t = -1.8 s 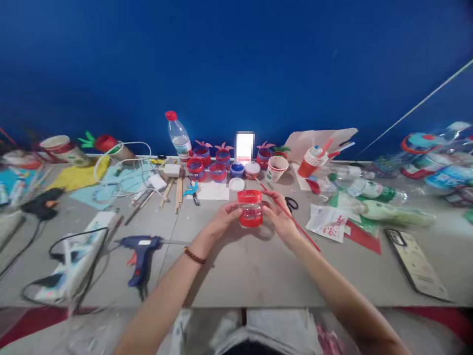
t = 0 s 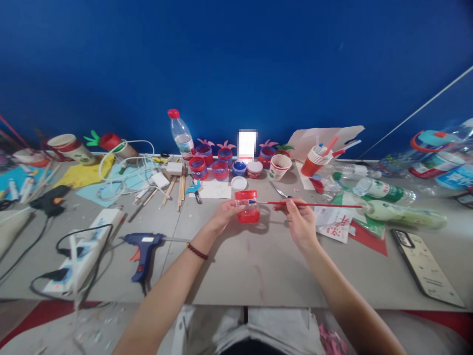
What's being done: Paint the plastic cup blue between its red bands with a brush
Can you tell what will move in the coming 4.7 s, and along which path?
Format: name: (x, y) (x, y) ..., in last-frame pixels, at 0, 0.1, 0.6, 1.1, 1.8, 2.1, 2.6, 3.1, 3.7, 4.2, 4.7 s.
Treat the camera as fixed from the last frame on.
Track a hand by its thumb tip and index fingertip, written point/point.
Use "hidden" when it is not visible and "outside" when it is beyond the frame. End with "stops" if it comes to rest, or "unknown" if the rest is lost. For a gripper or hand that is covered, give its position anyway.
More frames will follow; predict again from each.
long red paintbrush: (305, 204) (304, 204) (305, 206) (311, 205) (311, 206) (314, 206) (326, 205) (331, 229) (328, 217) (319, 214) (332, 212)
right hand: (288, 200)/(285, 203) (288, 200)/(285, 203) (286, 203)/(282, 205) (286, 202)/(283, 203) (288, 203)/(285, 204) (287, 202)/(283, 205) (294, 199)/(292, 201) (285, 215)/(281, 212) (287, 208)/(281, 208) (284, 208)/(280, 209) (293, 203)/(289, 205)

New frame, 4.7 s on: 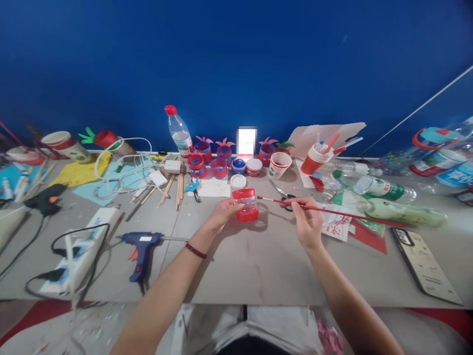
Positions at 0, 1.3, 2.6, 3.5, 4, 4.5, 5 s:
clear plastic cup with red bands: (245, 205) (246, 206) (243, 204) (257, 209) (258, 211) (256, 212) (251, 210)
long red paintbrush: (333, 212) (318, 210) (329, 223) (283, 226) (283, 223) (280, 227) (301, 225)
left hand: (246, 204)/(252, 202) (247, 205)/(251, 203) (242, 201)/(248, 199) (249, 210)/(248, 196) (258, 231)/(253, 191) (256, 232)/(254, 195) (253, 226)/(251, 196)
right hand: (293, 202)/(289, 204) (285, 206)/(281, 208) (303, 202)/(294, 201) (261, 226)/(272, 207) (263, 226)/(269, 206) (262, 229)/(265, 208) (274, 215)/(280, 197)

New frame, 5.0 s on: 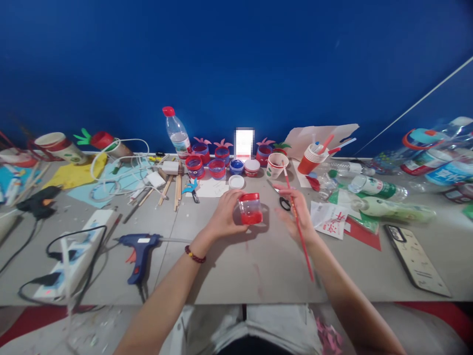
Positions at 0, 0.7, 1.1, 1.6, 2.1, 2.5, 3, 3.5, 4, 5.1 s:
clear plastic cup with red bands: (250, 209) (247, 202) (249, 200) (247, 199) (244, 197) (244, 197) (246, 200) stops
long red paintbrush: (299, 223) (303, 144) (311, 143) (306, 146) (282, 147) (271, 146) (263, 149) stops
left hand: (251, 225)/(250, 195) (247, 219)/(239, 189) (250, 217)/(225, 178) (250, 215)/(229, 179) (246, 211)/(233, 183) (245, 211)/(233, 184) (247, 215)/(237, 188) stops
right hand: (272, 214)/(278, 196) (279, 134)/(274, 138) (286, 136)/(284, 141) (275, 144)/(273, 146) (257, 149)/(257, 150) (252, 150)/(252, 153) (248, 152)/(247, 157) stops

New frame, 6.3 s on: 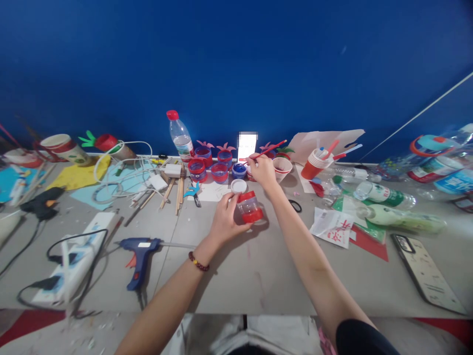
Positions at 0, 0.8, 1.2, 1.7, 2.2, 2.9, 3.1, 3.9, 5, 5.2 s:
long red paintbrush: (262, 153) (263, 152) (262, 154) (261, 155) (293, 155) (302, 197) (299, 200) (303, 197) (312, 197) (305, 200)
right hand: (248, 158)/(246, 161) (248, 158)/(245, 162) (248, 159)/(245, 163) (247, 161)/(245, 164) (275, 147)/(271, 157) (290, 194)/(289, 198) (285, 196)/(283, 202) (288, 192)/(289, 199) (293, 191)/(293, 198) (288, 195)/(287, 201)

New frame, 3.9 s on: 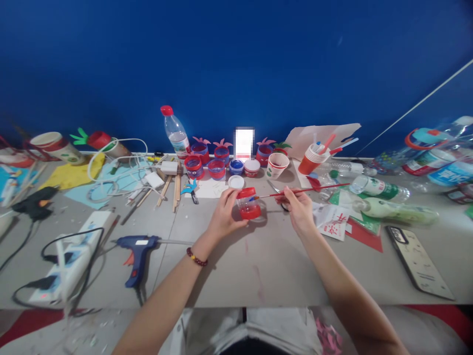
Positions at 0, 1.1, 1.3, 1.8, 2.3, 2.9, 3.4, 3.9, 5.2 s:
long red paintbrush: (299, 191) (308, 191) (301, 194) (304, 192) (305, 195) (312, 193) (304, 197) (308, 195) (308, 195)

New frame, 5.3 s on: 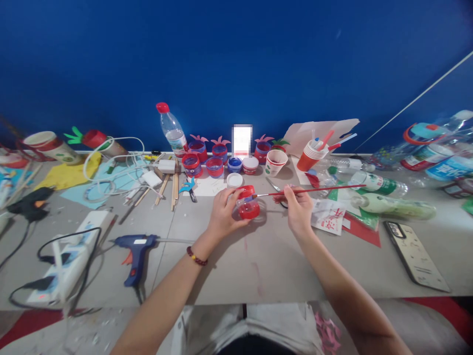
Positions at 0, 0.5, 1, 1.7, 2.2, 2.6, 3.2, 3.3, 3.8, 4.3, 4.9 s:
right hand: (286, 186)/(286, 193) (291, 183)/(292, 190) (288, 184)/(288, 191) (287, 187)/(287, 193) (287, 184)/(286, 191) (283, 189)/(283, 195) (285, 185)/(285, 192) (288, 184)/(288, 191) (277, 191)/(278, 198) (285, 185)/(287, 192) (278, 190)/(278, 197)

